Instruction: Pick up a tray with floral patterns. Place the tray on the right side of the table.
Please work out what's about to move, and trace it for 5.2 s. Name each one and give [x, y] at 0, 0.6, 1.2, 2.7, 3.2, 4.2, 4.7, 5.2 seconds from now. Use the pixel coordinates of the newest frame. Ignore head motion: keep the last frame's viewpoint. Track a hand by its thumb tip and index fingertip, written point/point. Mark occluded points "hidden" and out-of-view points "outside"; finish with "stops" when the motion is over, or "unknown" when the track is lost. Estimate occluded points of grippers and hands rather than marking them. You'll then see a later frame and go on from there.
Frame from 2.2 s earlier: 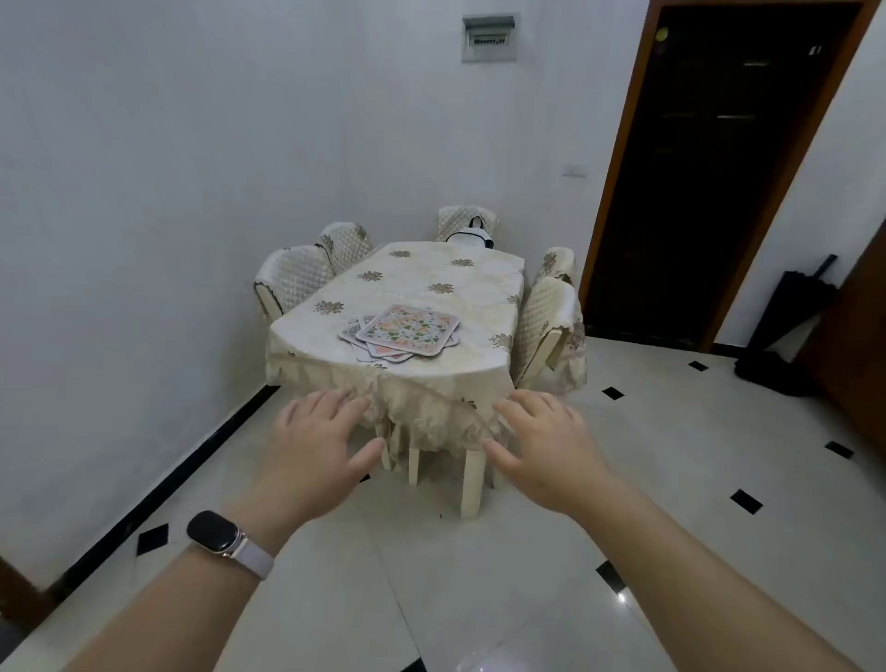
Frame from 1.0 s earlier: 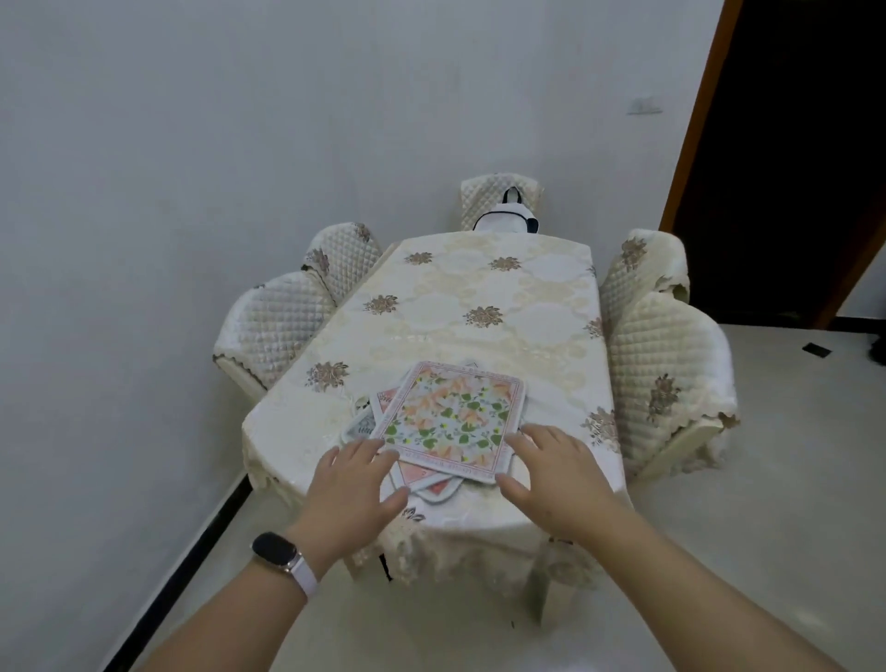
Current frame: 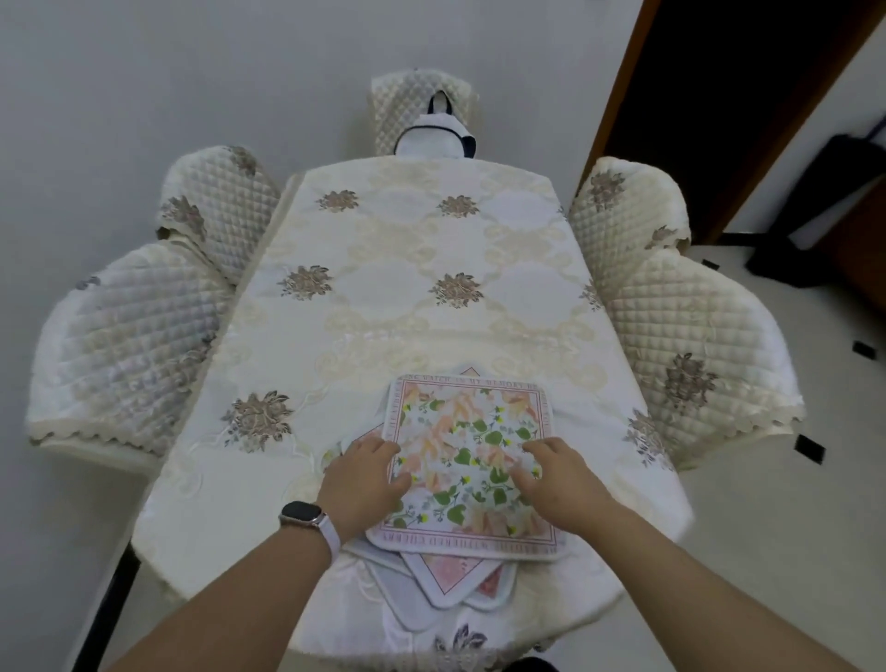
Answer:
tray with peach lilies and green leaves: [467, 461] [467, 460] [471, 455] outside outside outside [812, 159] [674, 128]
left hand: [409, 472]/[397, 448] [396, 447]/[390, 435] [398, 440]/[402, 428] outside outside [881, 189]/[869, 186] [771, 165]/[764, 163] [646, 142]/[637, 142]
right hand: [511, 465]/[524, 441] [529, 460]/[549, 446] [550, 461]/[546, 451] outside outside outside [842, 152]/[839, 143] [693, 116]/[688, 107]

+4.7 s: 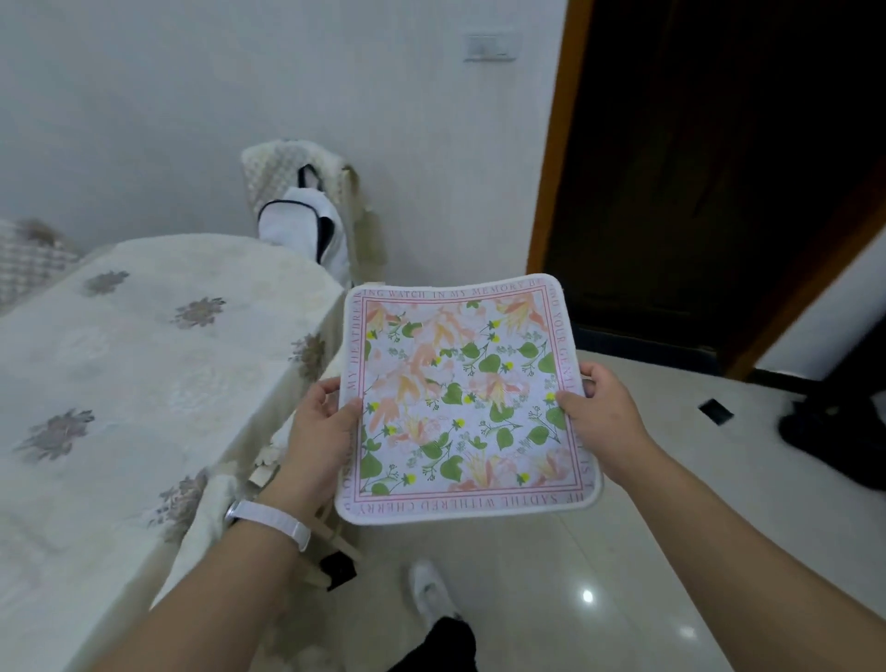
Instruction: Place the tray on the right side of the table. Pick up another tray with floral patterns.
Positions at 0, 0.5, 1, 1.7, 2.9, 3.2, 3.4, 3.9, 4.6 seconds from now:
tray with peach lilies and green leaves: [461, 398] [316, 295] [235, 309] [215, 328] [227, 354] [226, 353] [215, 359] stops
left hand: [358, 398]/[354, 389] [228, 309]/[223, 306] [156, 334]/[149, 332] [161, 352]/[153, 352] [208, 373]/[175, 384] [224, 364]/[199, 381] [219, 365]/[185, 368] [146, 401]/[112, 427] outside
right hand: [561, 390]/[562, 370] [385, 266]/[381, 252] [283, 261]/[278, 254] [248, 280]/[241, 275] [262, 317]/[251, 305] [264, 322]/[257, 317] [254, 320]/[245, 319] [177, 360]/[159, 365] outside

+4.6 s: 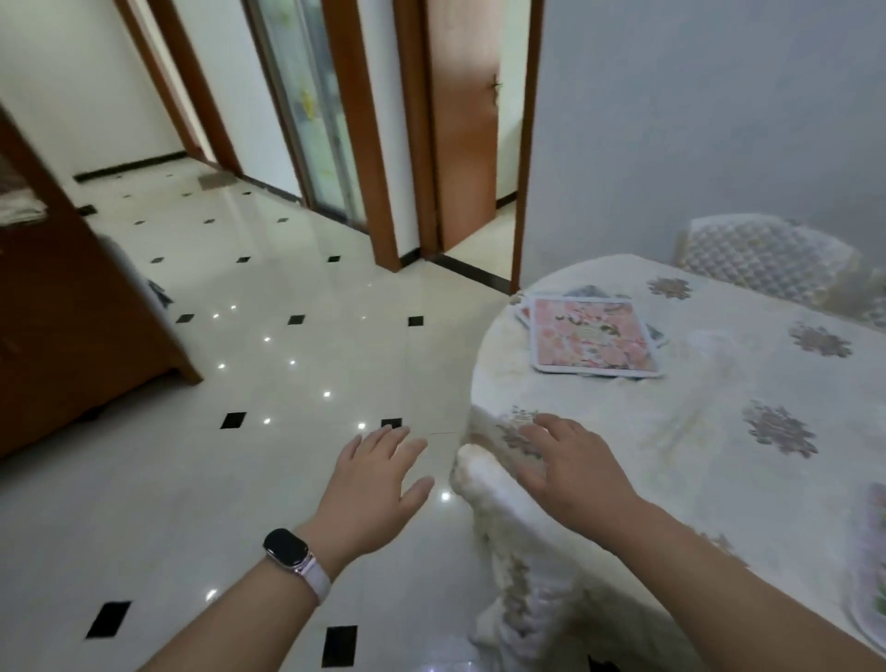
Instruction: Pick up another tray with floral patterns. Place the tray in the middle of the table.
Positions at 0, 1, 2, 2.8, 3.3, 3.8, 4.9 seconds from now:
left hand: [428, 476]/[423, 439] [341, 307]/[343, 307] [406, 243]/[418, 250] [510, 256]/[519, 262] [561, 280]/[568, 285] [589, 288]/[594, 285] [598, 283]/[607, 285]
right hand: [517, 459]/[520, 433] [403, 313]/[412, 307] [433, 263]/[451, 266] [530, 300]/[546, 310] [565, 325]/[579, 341] [593, 342]/[604, 367] [572, 330]/[575, 333]

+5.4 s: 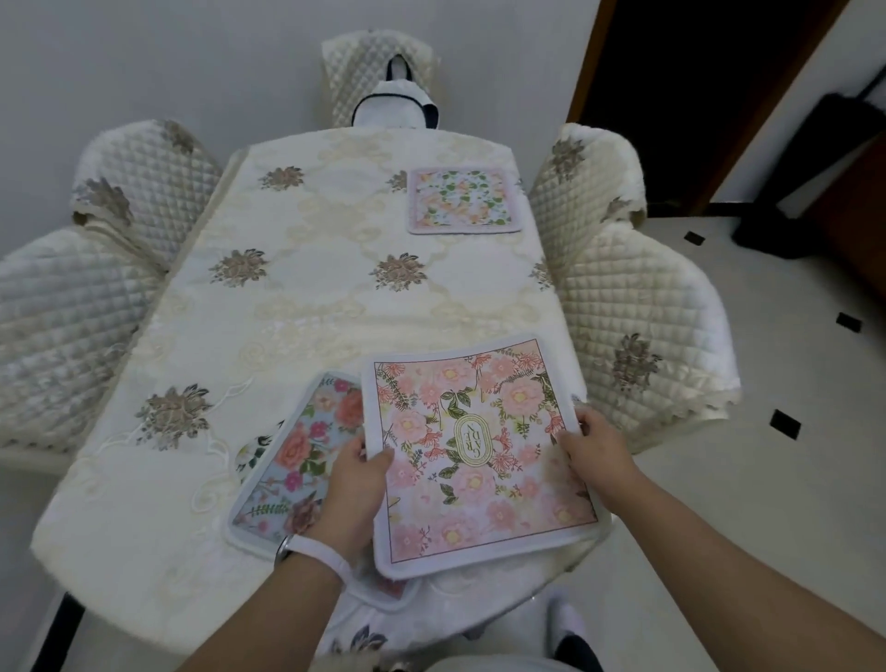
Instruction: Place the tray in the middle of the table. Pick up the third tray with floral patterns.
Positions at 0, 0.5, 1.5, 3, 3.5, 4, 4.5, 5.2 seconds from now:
pink floral tray: [476, 449] [642, 407] [699, 277] [573, 294] [519, 320] [488, 336] [474, 347] [466, 357]
left hand: [390, 444]/[390, 435] [600, 401]/[592, 391] [667, 258]/[660, 254] [641, 308]/[629, 313] [553, 346]/[545, 348] [504, 360]/[496, 365] [489, 372]/[465, 379] [480, 383]/[458, 399]
right hand: [562, 432]/[557, 427] [796, 401]/[791, 394] [827, 246]/[822, 242] [601, 204]/[595, 205] [546, 236]/[540, 237] [502, 258]/[498, 259] [486, 272]/[481, 273] [478, 277]/[470, 279]

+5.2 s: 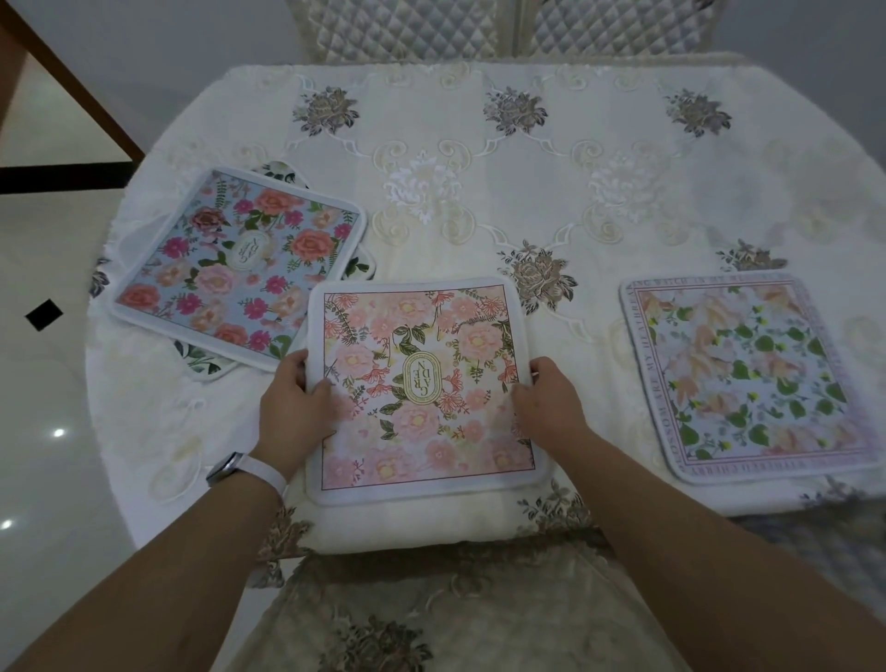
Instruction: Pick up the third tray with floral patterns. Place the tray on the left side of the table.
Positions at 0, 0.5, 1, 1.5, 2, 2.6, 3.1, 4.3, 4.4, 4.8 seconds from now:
left hand: [325, 378]/[307, 350] [330, 384]/[309, 357] [425, 414]/[419, 378] [429, 391]/[377, 345] [432, 397]/[386, 349] [434, 406]/[394, 357] [421, 417]/[392, 370] [375, 458]/[367, 405] [362, 472]/[353, 416] [265, 614]/[268, 545]
right hand: [524, 382]/[524, 372] [523, 385]/[527, 380] [511, 444]/[523, 400] [494, 491]/[505, 426] [499, 493]/[512, 431] [507, 494]/[517, 437] [502, 497]/[512, 447] [475, 494]/[491, 442] [473, 504]/[488, 450] [454, 547]/[454, 472]

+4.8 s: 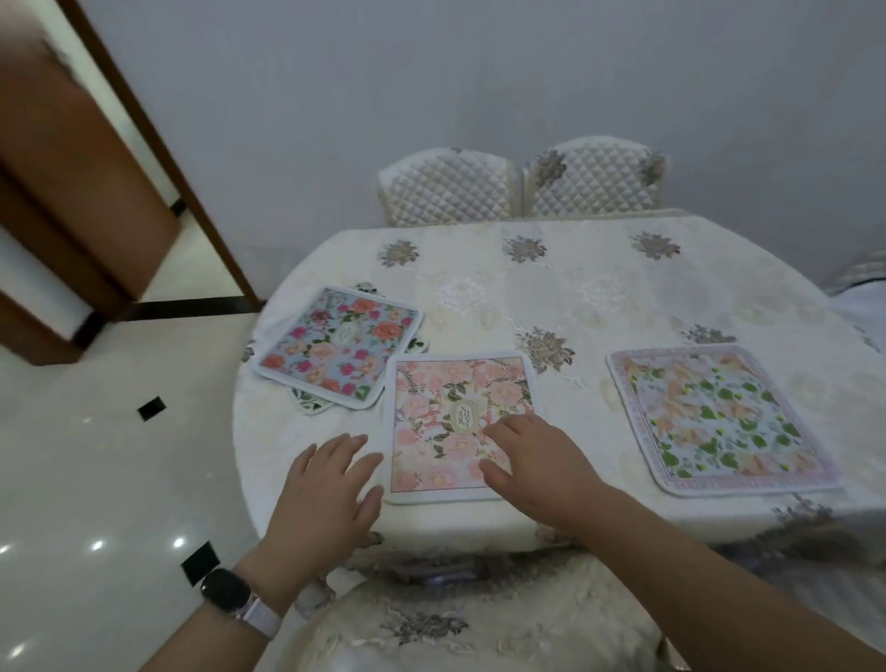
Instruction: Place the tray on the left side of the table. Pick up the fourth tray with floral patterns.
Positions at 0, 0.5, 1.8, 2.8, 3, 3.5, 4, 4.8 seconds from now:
blue tray with roses: [339, 342] [339, 342] [339, 342] [339, 342] [340, 339] [356, 358] [357, 360] [342, 313]
left hand: [376, 490]/[372, 468] [222, 559]/[224, 530] [44, 385]/[69, 373] [287, 267]/[310, 270] [298, 262]/[322, 268] [329, 289]/[356, 283] [354, 294]/[370, 291] [326, 245]/[325, 248]
right hand: [483, 457]/[483, 427] [331, 515]/[343, 479] [154, 369]/[185, 360] [287, 300]/[313, 308] [283, 297]/[303, 306] [280, 330]/[295, 354] [302, 356]/[308, 373] [301, 323]/[299, 325]

